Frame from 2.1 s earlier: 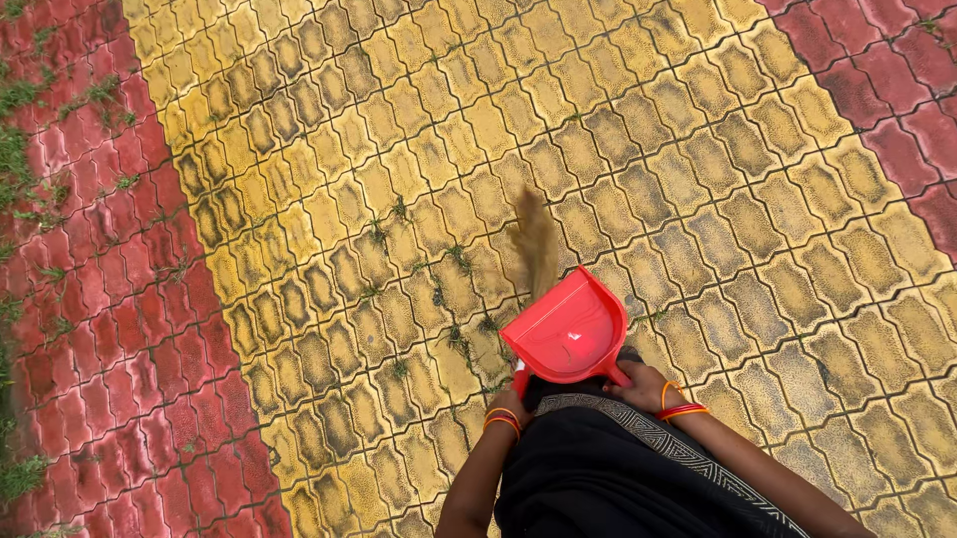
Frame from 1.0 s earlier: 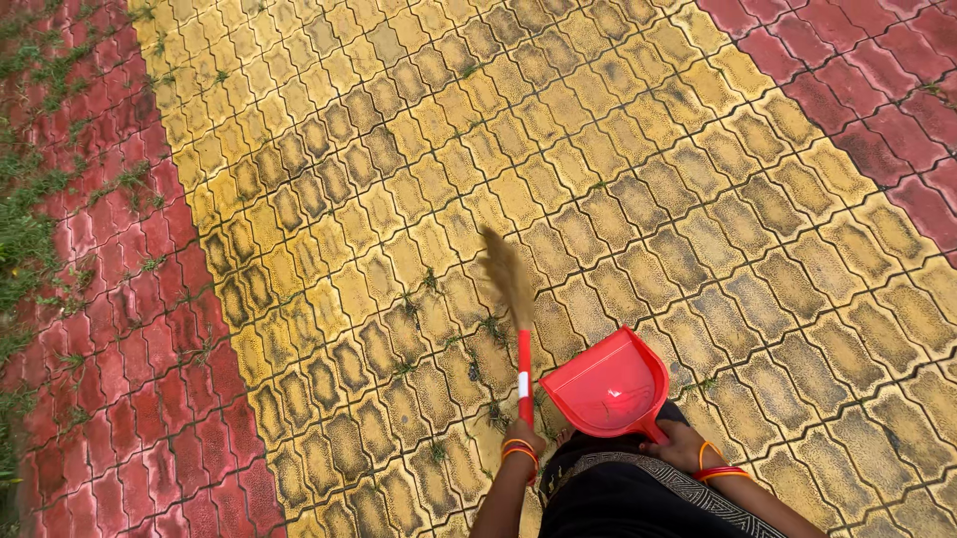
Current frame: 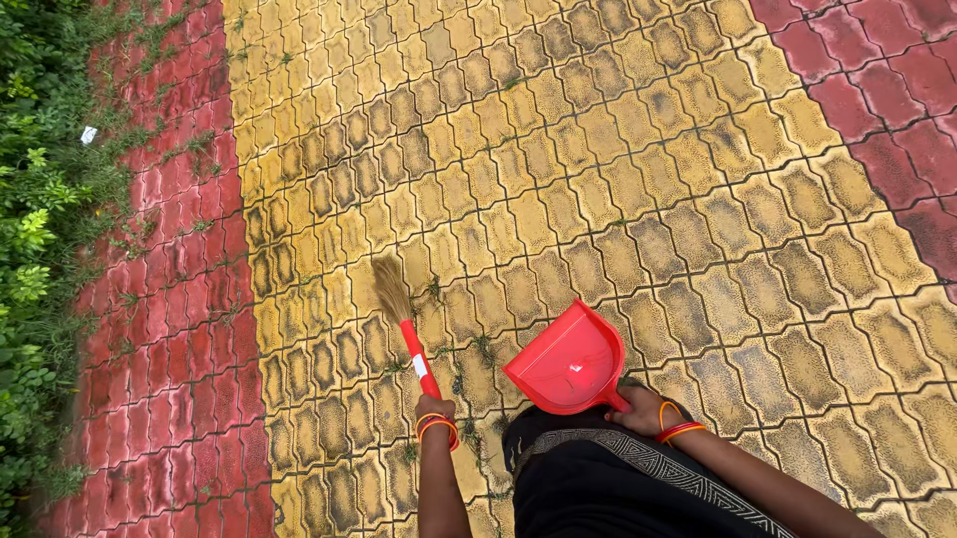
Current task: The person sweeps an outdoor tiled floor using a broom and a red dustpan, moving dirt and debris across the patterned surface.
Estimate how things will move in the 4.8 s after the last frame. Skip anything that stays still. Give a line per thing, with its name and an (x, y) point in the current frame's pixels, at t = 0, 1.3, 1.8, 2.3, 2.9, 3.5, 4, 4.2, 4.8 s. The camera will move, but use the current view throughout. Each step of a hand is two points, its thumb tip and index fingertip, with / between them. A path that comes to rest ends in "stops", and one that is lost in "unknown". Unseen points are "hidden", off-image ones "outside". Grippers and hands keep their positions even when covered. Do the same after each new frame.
grass broom with red handle: (410, 332) (331, 314) (505, 283) (428, 249) (482, 234) (439, 227) (379, 221) (426, 189) (403, 150)
red plastic dustpan: (570, 363) (529, 320) (515, 318) (505, 299) (539, 262) (546, 237) (517, 202) (503, 201) (505, 214)
left hand: (447, 405)/(437, 406) (365, 365)/(363, 373) (471, 381)/(464, 371) (415, 355)/(407, 355) (489, 317)/(478, 314) (458, 320)/(444, 328) (404, 279)/(398, 287) (419, 263)/(409, 267) (406, 224)/(401, 232)
right hand: (607, 419)/(614, 406) (543, 371)/(555, 367) (528, 370)/(544, 363) (520, 344)/(538, 340) (555, 305)/(569, 302) (567, 280)/(579, 276) (525, 247)/(540, 245) (506, 244)/(521, 242) (505, 253)/(526, 252)

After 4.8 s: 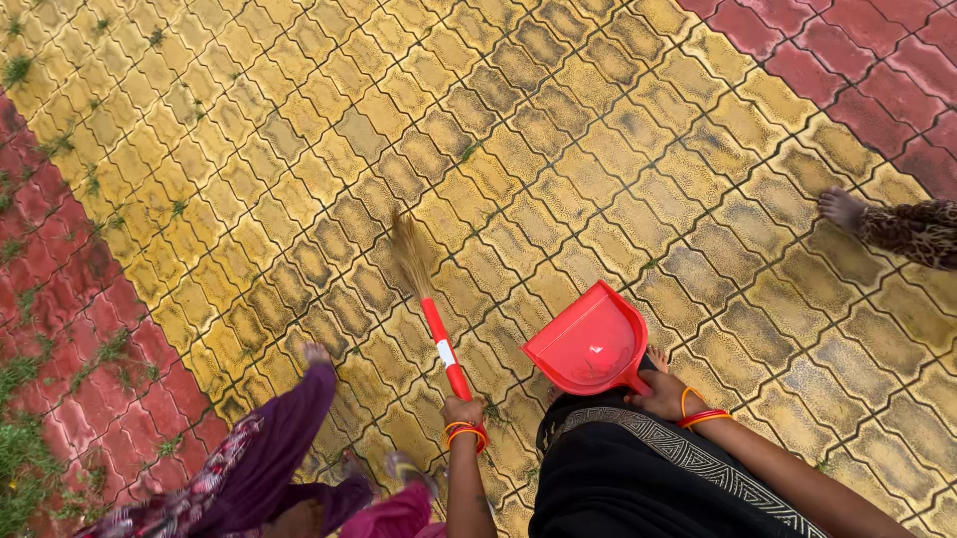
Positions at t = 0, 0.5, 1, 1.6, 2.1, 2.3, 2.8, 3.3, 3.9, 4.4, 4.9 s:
grass broom with red handle: (431, 311) (522, 329) (481, 384) (580, 301) (492, 406) (541, 360) (553, 304) (396, 443) (526, 294) (383, 356) (484, 260)
red plastic dustpan: (591, 345) (584, 321) (613, 317) (621, 337) (636, 328) (633, 329) (587, 344) (556, 342) (527, 358) (502, 327) (523, 269)
left hand: (479, 398)/(475, 408) (562, 440)/(543, 444) (553, 446)/(544, 450) (609, 445)/(590, 442) (578, 474)/(573, 483) (590, 450)/(569, 451) (574, 459)/(558, 459) (474, 495)/(473, 499) (530, 451)/(517, 445) (459, 426)/(451, 433) (529, 351)/(516, 352)
right hand: (625, 400)/(635, 380) (633, 365)/(634, 351) (663, 355)/(664, 341) (675, 371)/(678, 357) (686, 367)/(687, 355) (681, 369)/(680, 356) (634, 383)/(633, 367) (597, 382)/(605, 366) (570, 394)/(574, 375) (549, 358)/(545, 330) (569, 298)/(571, 280)

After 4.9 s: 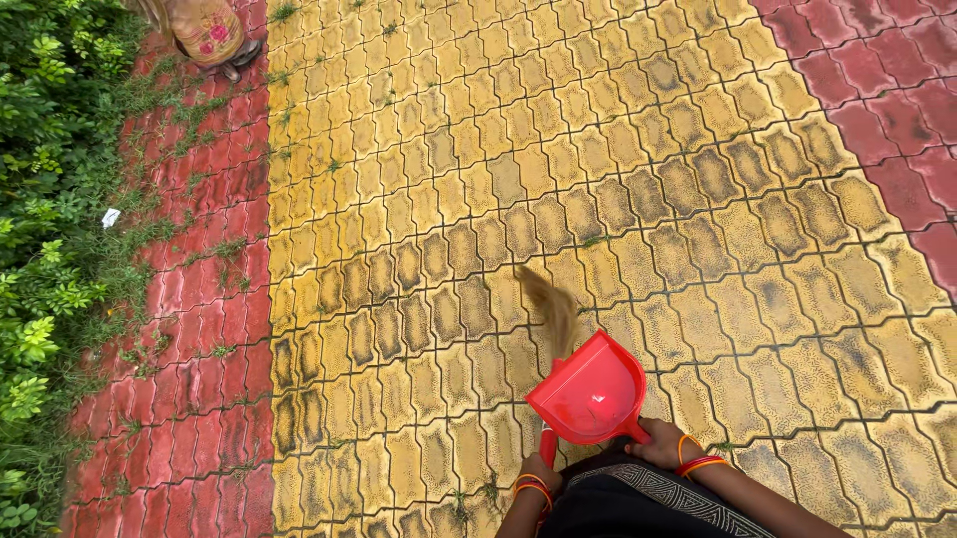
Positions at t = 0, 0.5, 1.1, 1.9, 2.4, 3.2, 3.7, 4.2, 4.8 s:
grass broom with red handle: (559, 360) (505, 327) (479, 324) (396, 299) (488, 289) (433, 269) (478, 234) (512, 196) (390, 212)
red plastic dustpan: (592, 393) (577, 365) (539, 342) (505, 334) (549, 319) (568, 292) (578, 241) (542, 224) (531, 215)
left hand: (558, 473)/(545, 464) (498, 442)/(485, 442) (462, 416)/(456, 404) (420, 388)/(411, 395) (489, 376)/(479, 374) (450, 361)/(444, 372) (488, 307)/(476, 306) (462, 283)/(456, 282) (416, 269)/(408, 277)
right hand: (624, 449)/(634, 429) (598, 416)/(611, 407) (547, 395)/(562, 389) (524, 381)/(541, 375) (564, 368)/(581, 361) (590, 336)/(601, 332) (584, 282)/(597, 282) (552, 261)/(566, 259) (532, 248)/(548, 249)

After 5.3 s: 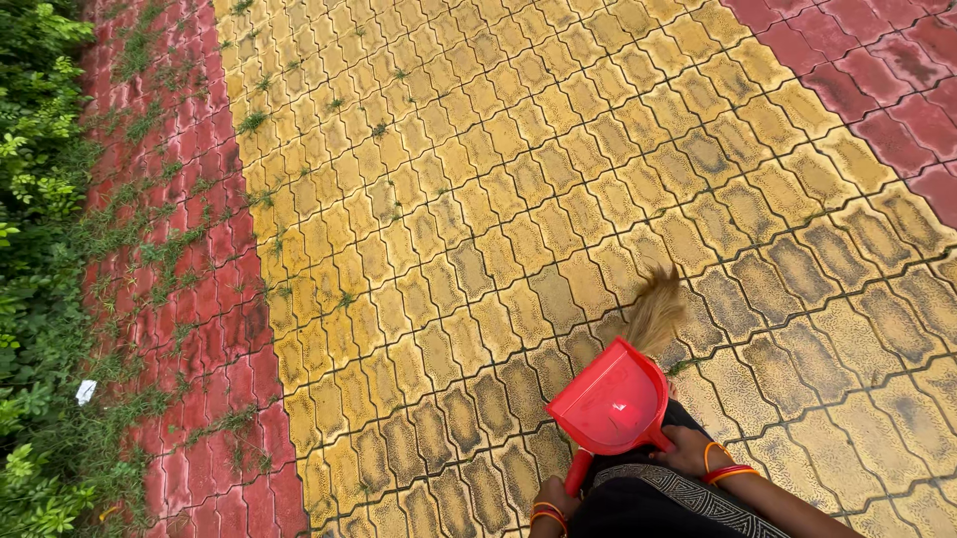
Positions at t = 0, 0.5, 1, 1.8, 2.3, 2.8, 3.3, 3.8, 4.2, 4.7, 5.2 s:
grass broom with red handle: (639, 344) (480, 346) (665, 279) (476, 307) (598, 244) (435, 268) (539, 204) (487, 231) (396, 269) (564, 162) (481, 204)
red plastic dustpan: (613, 402) (618, 356) (641, 326) (637, 298) (603, 294) (557, 243) (540, 246) (517, 250) (521, 230) (561, 197) (555, 183)
left hand: (586, 491)/(566, 485) (529, 439)/(519, 443) (635, 413)/(607, 406) (528, 373)/(514, 380) (562, 355)/(557, 352) (480, 344)/(470, 354) (528, 358)/(513, 351) (480, 365)/(470, 367) (448, 324)/(443, 336) (561, 292)/(549, 292) (501, 298)/(491, 307)
right hand: (643, 455)/(654, 439) (651, 405)/(662, 392) (676, 374)/(682, 362) (665, 348)/(676, 343) (632, 336)/(641, 322) (588, 295)/(587, 289) (569, 303)/(568, 294) (554, 307)/(549, 296) (559, 280)/(555, 274) (597, 243)/(596, 239) (597, 222)/(591, 220)

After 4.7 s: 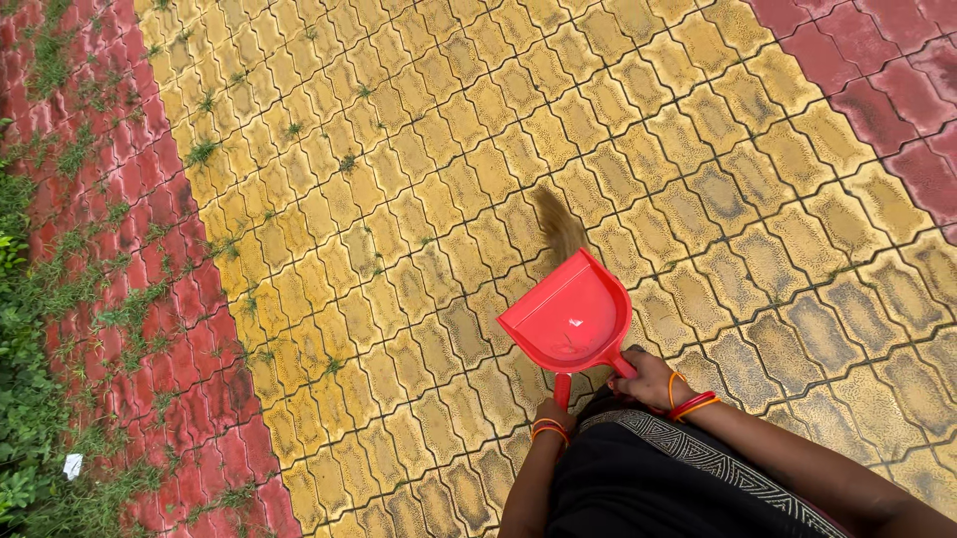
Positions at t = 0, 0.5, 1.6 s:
grass broom with red handle: (568, 251) (475, 307) (530, 208)
red plastic dustpan: (570, 318) (562, 301) (493, 255)
left hand: (573, 415)/(558, 407) (508, 432)/(496, 437) (455, 353)/(449, 347)
right hand: (615, 386)/(612, 372) (613, 358)/(605, 347) (525, 309)/(533, 302)

